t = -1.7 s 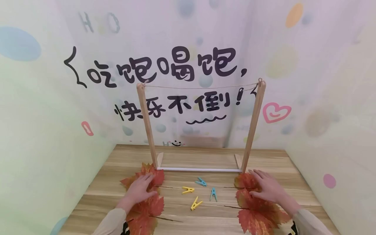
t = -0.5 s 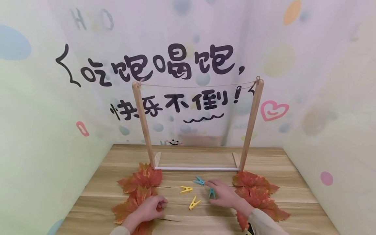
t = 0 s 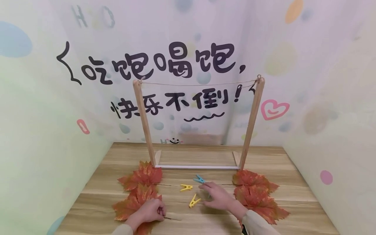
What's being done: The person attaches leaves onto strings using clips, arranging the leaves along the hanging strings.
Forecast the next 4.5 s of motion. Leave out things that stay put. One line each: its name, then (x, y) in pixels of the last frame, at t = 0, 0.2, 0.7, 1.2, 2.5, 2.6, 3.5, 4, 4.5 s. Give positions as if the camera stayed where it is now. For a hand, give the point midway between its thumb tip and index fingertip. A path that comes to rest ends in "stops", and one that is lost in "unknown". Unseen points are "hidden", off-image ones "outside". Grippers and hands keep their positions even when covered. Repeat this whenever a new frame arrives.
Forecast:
red-orange maple leaf: (134, 206) (134, 206) (138, 215) (145, 212) (161, 151) (161, 149) (163, 136) (163, 134) (163, 129)
yellow clothespin: (194, 201) (194, 201) (194, 201) (194, 202) (194, 202) (194, 202) (191, 202) (187, 192) (190, 176)
left hand: (164, 217) (164, 217) (164, 204) (164, 190) (164, 133) (164, 130) (162, 116) (162, 109) (161, 102)
right hand: (200, 194) (200, 194) (196, 194) (193, 198) (196, 200) (196, 200) (194, 198) (192, 190) (193, 174)

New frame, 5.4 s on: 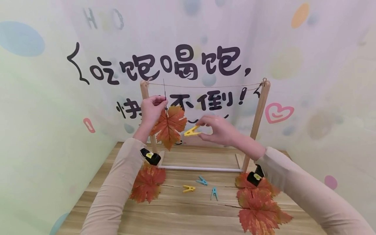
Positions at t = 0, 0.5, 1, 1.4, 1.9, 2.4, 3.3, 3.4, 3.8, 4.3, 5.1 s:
yellow clothespin: (192, 131) (187, 107) (180, 87) (177, 83) (173, 81) (172, 82) (170, 83) stops
left hand: (167, 100) (165, 99) (166, 99) (167, 100) (168, 100) (168, 101) (167, 101) (166, 102) (166, 102) (165, 104) (167, 120)
right hand: (197, 131) (190, 105) (185, 87) (182, 83) (178, 80) (175, 80) (173, 80) (174, 81) (181, 89) (194, 115) (211, 145)

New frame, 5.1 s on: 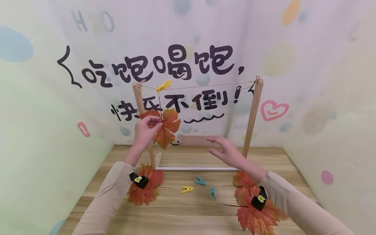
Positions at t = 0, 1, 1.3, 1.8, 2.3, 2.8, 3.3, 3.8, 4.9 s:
red-orange maple leaf: (146, 185) (146, 185) (146, 185) (146, 185) (146, 185) (140, 179) (139, 183) (144, 189) (153, 177)
left hand: (161, 122) (166, 153) (167, 161) (168, 171) (170, 180) (170, 187) (170, 186) (170, 179) (162, 158)
right hand: (206, 145) (209, 167) (209, 173) (207, 178) (207, 181) (206, 183) (205, 185) (205, 187) (196, 188)

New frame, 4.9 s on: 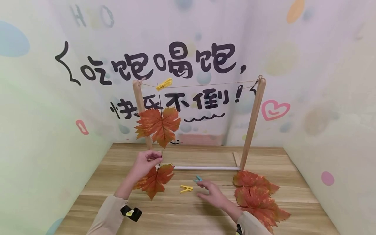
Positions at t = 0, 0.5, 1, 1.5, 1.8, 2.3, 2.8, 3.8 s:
red-orange maple leaf: (154, 180) (150, 178) (152, 180) (152, 181) (153, 182) (159, 180) (170, 174) (179, 162)
yellow clothespin: (186, 189) (186, 189) (186, 189) (183, 192) (183, 193) (190, 197) (195, 196) (200, 186)
left hand: (162, 158) (157, 156) (158, 159) (158, 159) (161, 160) (166, 156) (173, 147) (180, 136)
right hand: (196, 188) (189, 189) (184, 189) (179, 193) (180, 197) (185, 199) (192, 198) (197, 186)

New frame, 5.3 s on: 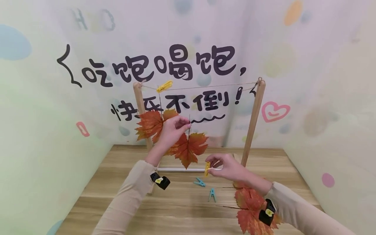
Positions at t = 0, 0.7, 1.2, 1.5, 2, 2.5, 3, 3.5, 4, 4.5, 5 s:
red-orange maple leaf: (188, 148) (189, 135) (187, 130) (187, 128) (187, 127) (189, 126) stops
yellow clothespin: (207, 168) (209, 154) (206, 149) (205, 146) (204, 133) (204, 101) (200, 86) (198, 83) (197, 81) (195, 83) (193, 85)
left hand: (189, 124) (190, 108) (187, 100) (187, 97) stops
right hand: (206, 167) (209, 152) (206, 148) (206, 144) (206, 131) (208, 98) (204, 84) (201, 80) (200, 78) (199, 81) (197, 81)

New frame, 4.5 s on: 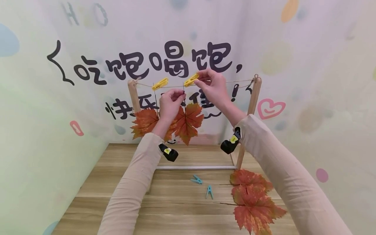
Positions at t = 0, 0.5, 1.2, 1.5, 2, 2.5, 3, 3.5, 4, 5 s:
left hand: (185, 93) (184, 94) (184, 95) (182, 95) (177, 97) (181, 113) (186, 127) (193, 140) (195, 149) (195, 166)
right hand: (195, 79) (193, 79) (192, 76) (195, 78) (202, 101) (212, 129) (219, 156) (220, 178) (221, 192) (223, 203)

